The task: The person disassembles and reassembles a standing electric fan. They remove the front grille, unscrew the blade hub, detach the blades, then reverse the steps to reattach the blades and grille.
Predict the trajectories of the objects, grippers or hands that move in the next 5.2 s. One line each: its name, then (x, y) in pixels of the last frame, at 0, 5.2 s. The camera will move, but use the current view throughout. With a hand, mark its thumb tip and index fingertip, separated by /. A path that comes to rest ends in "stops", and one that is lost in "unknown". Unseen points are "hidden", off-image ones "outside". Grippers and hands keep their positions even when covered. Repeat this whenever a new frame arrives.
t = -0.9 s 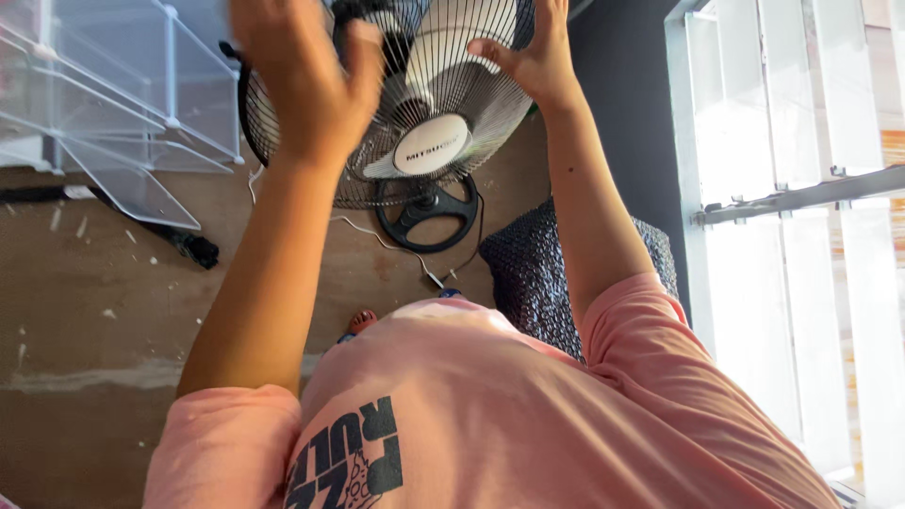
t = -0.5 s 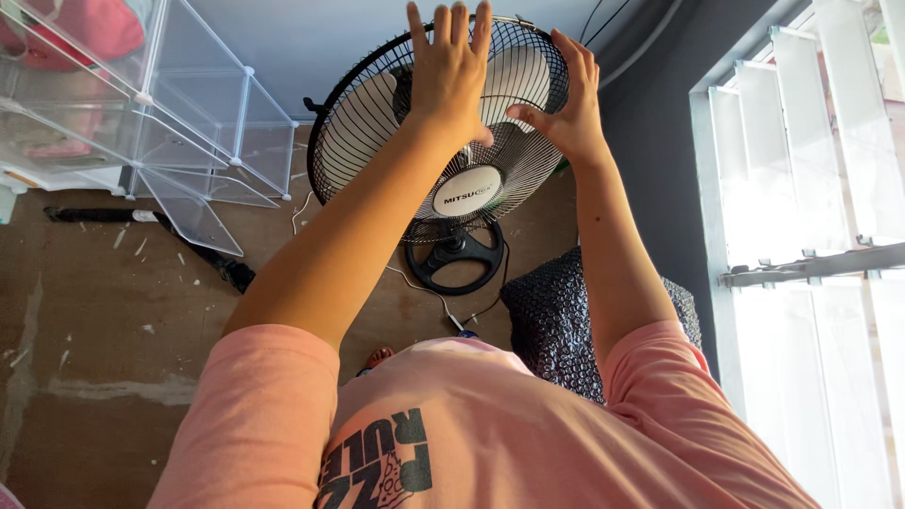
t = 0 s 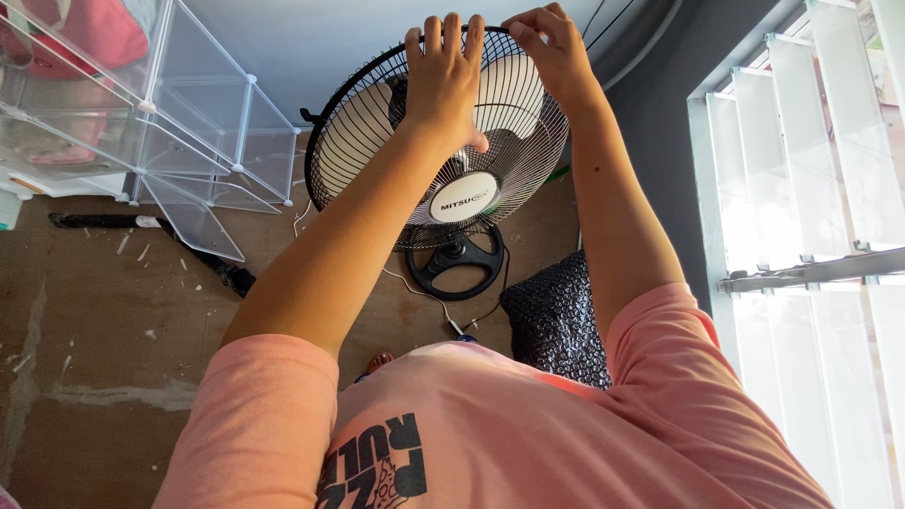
round wire front fan grille: (464, 194) (418, 225)
left hand: (483, 141)/(472, 16) (420, 166)/(389, 79)
right hand: (513, 28)/(509, 21) (508, 233)/(526, 212)

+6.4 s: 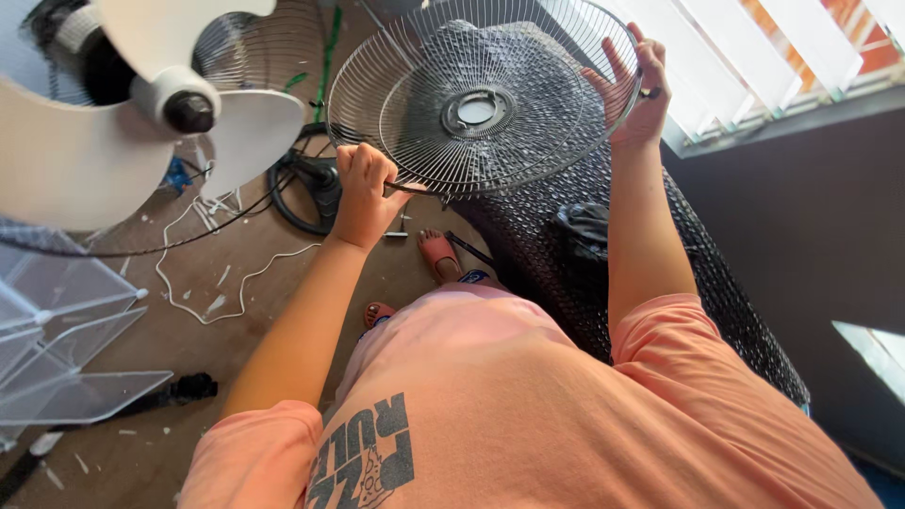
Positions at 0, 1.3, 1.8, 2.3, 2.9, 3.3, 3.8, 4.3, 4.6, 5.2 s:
round wire front fan grille: (477, 109) (541, 133) (538, 128) (546, 139) stops
black blade cap knob: (188, 112) (188, 112) (188, 112) (188, 112) (168, 110) (163, 97) (165, 83) (168, 85) (167, 89) (167, 96)
left hand: (422, 188)/(392, 175) (502, 206)/(499, 118) (499, 195)/(501, 119) (319, 145)/(277, 99) (187, 165)/(167, 166) (164, 161)/(166, 153) (166, 148)/(168, 138) (163, 153)/(192, 145) (170, 157)/(197, 144) (157, 159)/(164, 148)
right hand: (646, 54)/(639, 49) (684, 146)/(703, 118) (562, 146)/(579, 110) (413, 103)/(414, 85) (204, 133)/(224, 99) (204, 110)/(221, 83) (197, 85)/(213, 67) (195, 99)/(199, 69) (197, 102)/(187, 71) (191, 109)/(199, 84)

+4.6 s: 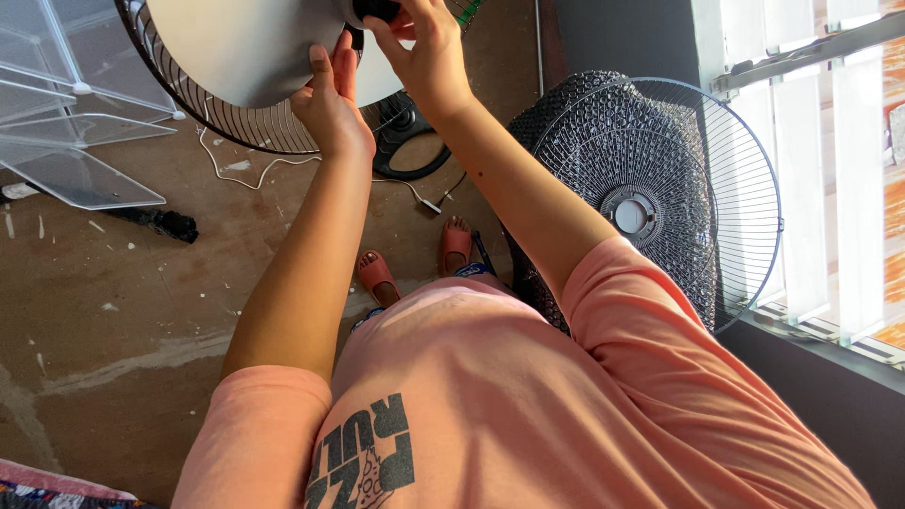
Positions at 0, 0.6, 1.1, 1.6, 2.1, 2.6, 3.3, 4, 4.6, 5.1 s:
left hand: (311, 48)/(337, 48) (299, 45)/(307, 35) (300, 46)/(307, 39) (302, 45)/(323, 44) (299, 47)/(298, 35) stops
right hand: (370, 17)/outside (361, 21)/(383, 2) outside/(373, 47) (375, 32)/outside outside/(376, 50) (369, 36)/outside (397, 3)/(404, 2) (375, 11)/(400, 25) (364, 36)/outside (372, 14)/(396, 26)

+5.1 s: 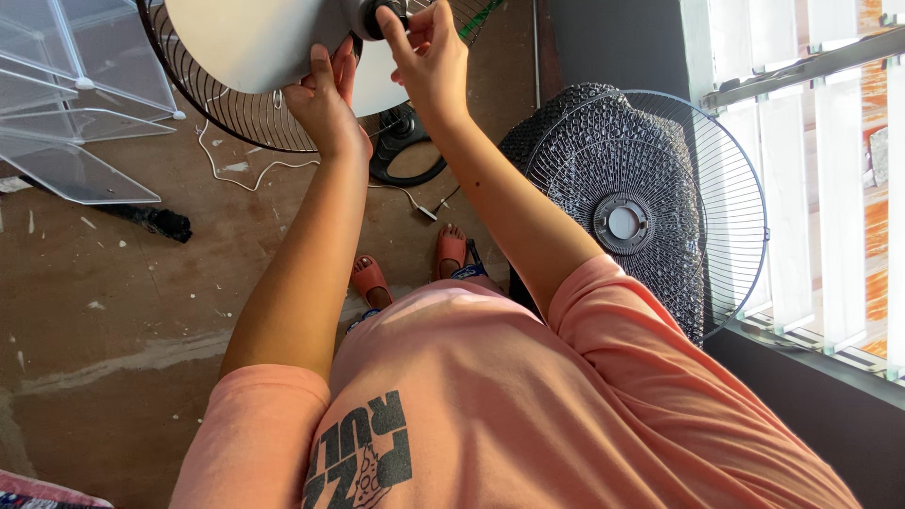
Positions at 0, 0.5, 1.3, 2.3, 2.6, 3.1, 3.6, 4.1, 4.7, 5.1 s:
black blade cap knob: (383, 17) (382, 17) (377, 17) (389, 22) (393, 24) (394, 27) (395, 25) (427, 48) (540, 128) (586, 210)
white three-blade fan propeller: (368, 10) (365, 12) (358, 14) (373, 16) (377, 16) (376, 19) (378, 19) (386, 21) (402, 21) (402, 21)
left hand: (316, 46)/(315, 39) (312, 44)/(311, 38) (309, 48)/(308, 41) (319, 53)/(328, 50) (323, 54)/(329, 51) (324, 55)/(331, 50) (325, 54)/(336, 53) (332, 65)/(315, 55) (429, 137)/(420, 117) (558, 195)/(577, 177)
right hand: (385, 18)/(408, 31) (374, 47)/outside (402, 9)/(413, 13) (405, 19)/(425, 13) (381, 37)/(410, 18) (422, 16)/(400, 61) (389, 40)/(415, 25) (420, 62)/(445, 46) (537, 143)/(558, 129) (584, 217)/(604, 201)

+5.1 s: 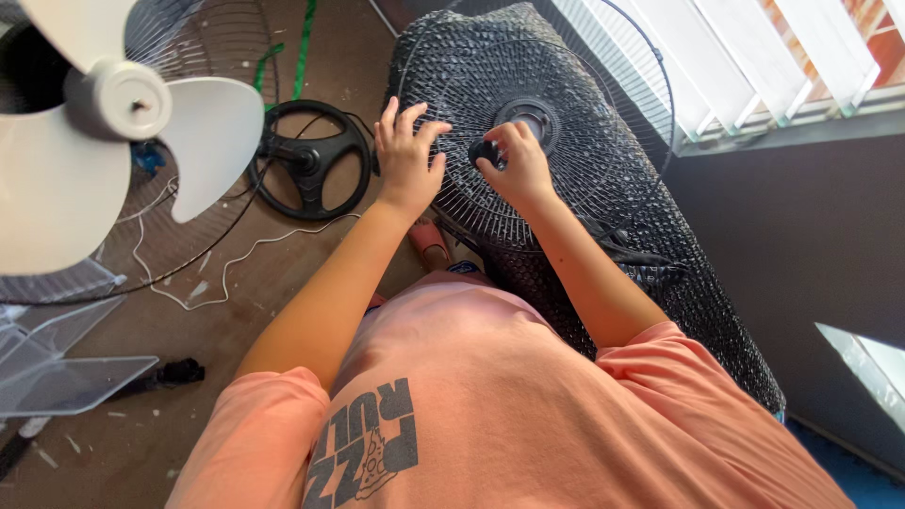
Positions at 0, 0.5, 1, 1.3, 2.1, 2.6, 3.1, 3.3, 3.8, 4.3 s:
black blade cap knob: (484, 153) (493, 166) (497, 181) stops
white three-blade fan propeller: (130, 102) (130, 102) (130, 102) (130, 102) (133, 110) (140, 123) (157, 116) (156, 117) (166, 121) (205, 116)
left hand: (442, 156)/(447, 131) (477, 177)/(486, 153) (448, 147)/(454, 123) (350, 137)/(351, 113) (185, 203)/(151, 166) (214, 175)/(199, 122) (219, 156)/(199, 109) (214, 154)/(191, 107) (201, 190)/(189, 146) (211, 176)/(207, 138)
right hand: (481, 161)/(489, 137) (499, 177)/(505, 152) (477, 137)/(483, 115) (371, 108)/(374, 81) (184, 132)/(142, 63) (190, 135)/(150, 77) (201, 112)/(167, 70) (196, 115)/(173, 73) (207, 142)/(190, 70) (230, 141)/(230, 65)

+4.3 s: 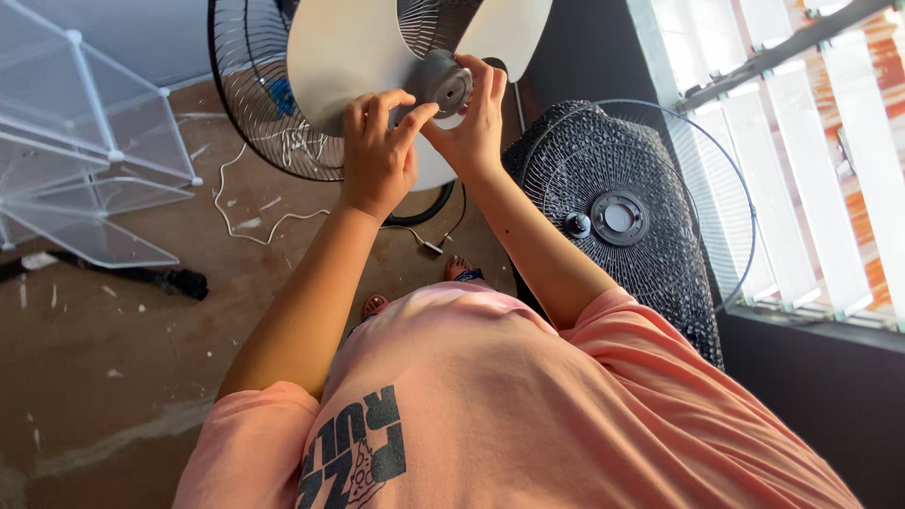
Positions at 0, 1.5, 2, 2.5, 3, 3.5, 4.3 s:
white three-blade fan propeller: (447, 88) (681, 248) (675, 244) (691, 241) stops
black rear grille lock nut: hidden (398, 107) (398, 107) (398, 107) (398, 107) (398, 107) (441, 77)
left hand: (403, 134)/(430, 104) (590, 225)/(622, 208) (585, 220)/(618, 200) (595, 208)/(636, 184) (490, 172)/(515, 132) (401, 165)/(413, 119) (379, 126)/(378, 62)
right hand: (419, 114)/(461, 59) (644, 253)/(682, 229) (632, 254)/(686, 223) (633, 224)/(699, 189) (523, 134)/(564, 92) (423, 86)/(448, 55) (420, 75)/(433, 76)

